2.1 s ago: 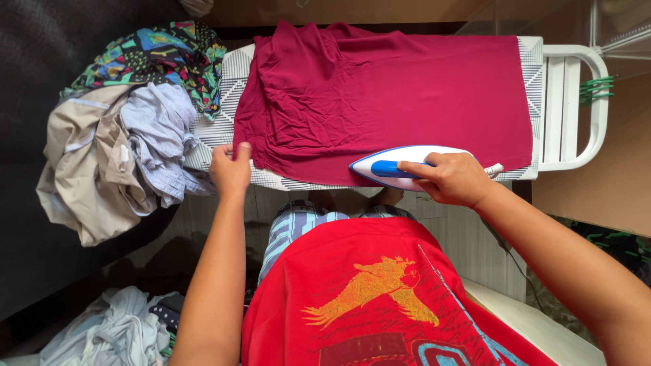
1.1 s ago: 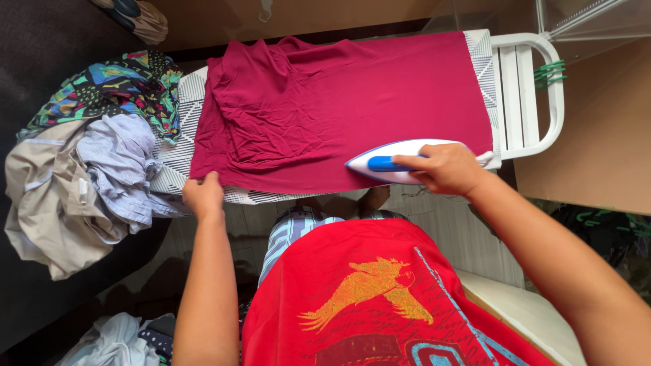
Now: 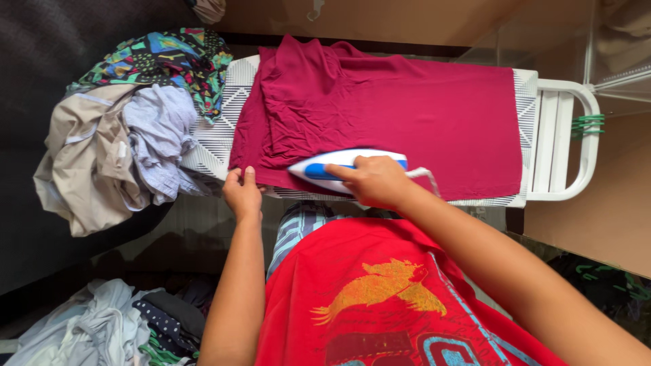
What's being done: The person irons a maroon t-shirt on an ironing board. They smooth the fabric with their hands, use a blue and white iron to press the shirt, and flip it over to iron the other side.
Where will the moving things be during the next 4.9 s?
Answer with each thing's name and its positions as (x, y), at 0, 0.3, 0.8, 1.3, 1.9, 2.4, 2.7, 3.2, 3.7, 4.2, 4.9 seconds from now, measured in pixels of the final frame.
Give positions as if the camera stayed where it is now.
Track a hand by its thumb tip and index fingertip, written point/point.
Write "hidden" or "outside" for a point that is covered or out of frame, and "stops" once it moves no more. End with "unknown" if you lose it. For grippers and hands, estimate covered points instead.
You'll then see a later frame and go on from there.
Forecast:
maroon garment: (376, 124) (379, 124) (375, 119) (380, 114) (391, 118) (395, 120) (399, 126) (391, 127) stops
blue and white iron: (348, 170) (326, 162) (325, 160) (358, 156) (409, 162) (398, 154) (396, 127) (380, 125) (383, 120) (333, 133) (370, 134)
left hand: (250, 167)/(248, 168) (252, 167)/(249, 167) (253, 166)/(251, 166) (253, 166)/(249, 169) (276, 126)/(252, 118) (279, 77)/(269, 80) (276, 73)/(266, 75) (279, 78)/(262, 71) (280, 86)/(272, 86) (276, 85)/(265, 82) (269, 96)/(246, 84)
right hand: (345, 186)/(328, 169) (321, 177)/(305, 159) (322, 178)/(302, 162) (357, 168)/(344, 151) (413, 172)/(403, 153) (402, 157)/(398, 135) (394, 125)/(395, 99) (383, 125)/(377, 102) (384, 119)/(380, 95) (335, 138)/(326, 117) (370, 135)/(365, 114)

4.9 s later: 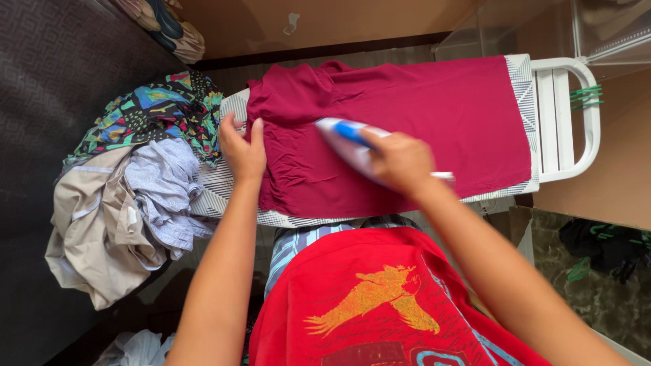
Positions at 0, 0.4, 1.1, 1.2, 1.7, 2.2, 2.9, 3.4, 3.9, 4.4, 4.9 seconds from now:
maroon garment: (392, 137) (390, 135) (385, 125) (385, 126) (388, 125) (383, 123) (386, 125) (371, 134) stops
blue and white iron: (368, 150) (413, 147) (343, 161) (342, 170) (348, 172) (327, 176) (338, 174) (401, 146) (413, 100) (415, 93) (433, 112)
left hand: (258, 124)/(233, 115) (267, 163)/(244, 153) (243, 168)/(235, 163) (245, 168)/(235, 164) (263, 184)/(241, 170) (255, 194)/(232, 177) (255, 195)/(230, 178) (312, 180)/(300, 161) (326, 183)/(315, 173) (327, 185)/(315, 174) (332, 198)/(322, 182)
right hand: (369, 151)/(361, 132) (422, 148)/(413, 124) (344, 170)/(328, 149) (343, 180)/(324, 164) (352, 185)/(332, 170) (328, 193)/(308, 178) (337, 186)/(317, 173) (404, 149)/(391, 131) (415, 100)/(398, 80) (411, 90)/(397, 71) (434, 111)/(426, 85)

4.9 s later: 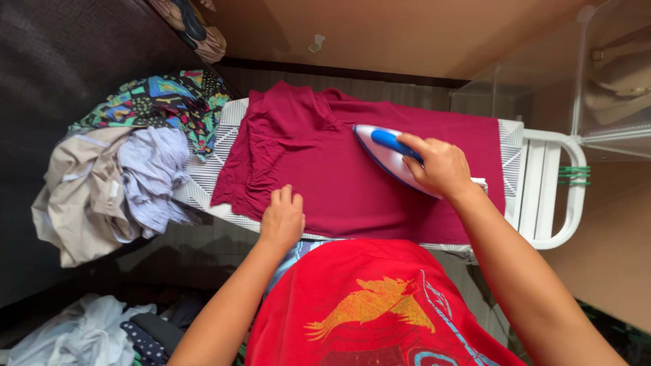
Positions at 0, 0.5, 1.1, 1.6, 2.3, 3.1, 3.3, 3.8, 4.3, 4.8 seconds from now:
blue and white iron: (403, 159) (381, 149) (366, 140) (365, 134) (375, 159) (478, 168) (439, 181) (502, 210) (450, 223) (405, 224)
left hand: (302, 215)/(296, 199) (297, 214)/(294, 201) (267, 199)/(258, 178) (270, 197)/(261, 178) (293, 159)/(288, 141) (354, 206)/(355, 183) (368, 230)/(367, 213) (360, 240)/(368, 227) (287, 208)/(269, 212) (273, 207)/(269, 218)
right hand: (404, 158)/(400, 134) (382, 149)/(374, 127) (369, 144)/(356, 123) (368, 138)/(355, 118) (369, 161)/(367, 140) (485, 170)/(493, 148) (443, 189)/(439, 167) (503, 216)/(508, 192) (454, 238)/(446, 216) (408, 233)/(404, 210)

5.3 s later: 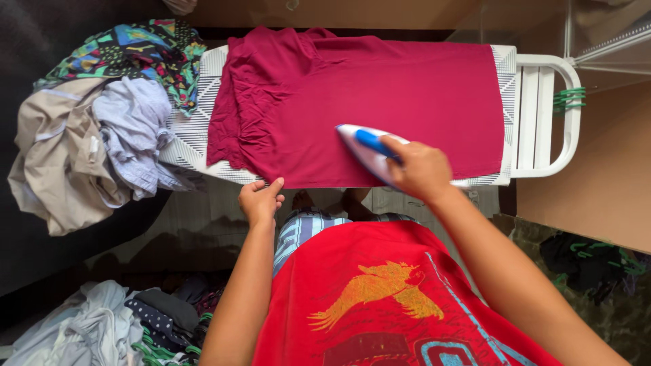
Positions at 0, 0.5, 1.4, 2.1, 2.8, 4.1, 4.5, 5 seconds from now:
blue and white iron: (382, 155) (359, 155) (351, 151) (324, 159) (406, 153) (435, 159) (460, 152) (433, 130)
left hand: (279, 178)/(266, 184) (257, 169)/(248, 172) (257, 172)/(246, 171) (246, 174)/(241, 173) (303, 158)/(293, 143) (346, 177)/(342, 149) (345, 179)/(342, 149) (252, 137)/(217, 128)
right hand: (387, 160)/(382, 135) (355, 159)/(345, 136) (344, 159)/(328, 139) (318, 170)/(303, 150) (417, 156)/(413, 133) (448, 165)/(445, 140) (473, 152)/(479, 125) (456, 132)/(460, 117)

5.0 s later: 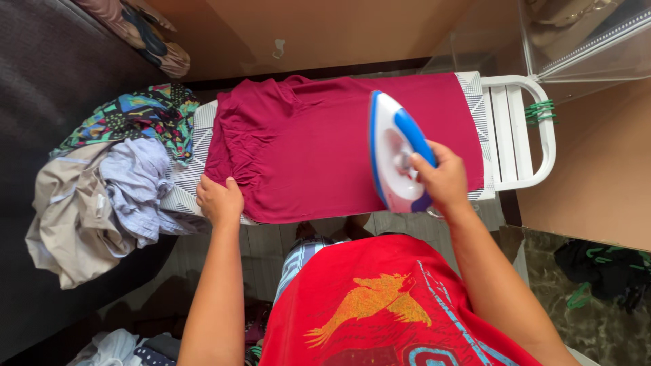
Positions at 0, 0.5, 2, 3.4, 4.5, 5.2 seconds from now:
maroon garment: (341, 147) (360, 140) (364, 136) (291, 66) (353, 126) (324, 151)
blue and white iron: (399, 155) (547, 126) (540, 149) stops
left hand: (232, 179)/(199, 174) (280, 152)/(261, 158) (286, 135)/(291, 147) (222, 98)/(219, 81) (291, 111)/(292, 116) (233, 197)/(228, 194)
right hand: (411, 156)/(415, 142) (525, 154)/(548, 140) (435, 170)/(445, 164) outside (421, 161)/(413, 152) (415, 189)/(410, 190)

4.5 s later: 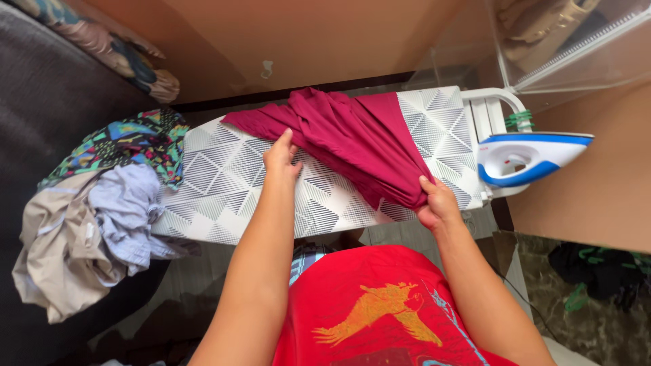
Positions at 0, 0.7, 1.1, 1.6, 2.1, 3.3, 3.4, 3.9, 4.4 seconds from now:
maroon garment: (351, 142) (324, 169) (322, 176) (331, 168) (334, 164) (359, 158) (363, 155) (359, 149) (363, 154)
left hand: (290, 132)/(290, 136) (235, 221)/(229, 218) (262, 239)/(228, 218) (342, 234)/(329, 189) (365, 190)/(367, 168) (422, 92)/(420, 94) (447, 85)/(447, 87) (465, 95)/(478, 75) (410, 90)/(414, 89)
right hand: (422, 176)/(414, 168) (417, 203)/(412, 204) (414, 214)/(425, 207) (430, 198)/(431, 185) (429, 183)/(445, 176) (444, 170)/(446, 167) (448, 173)/(451, 170) (466, 185)/(468, 182) (447, 200)/(466, 187)

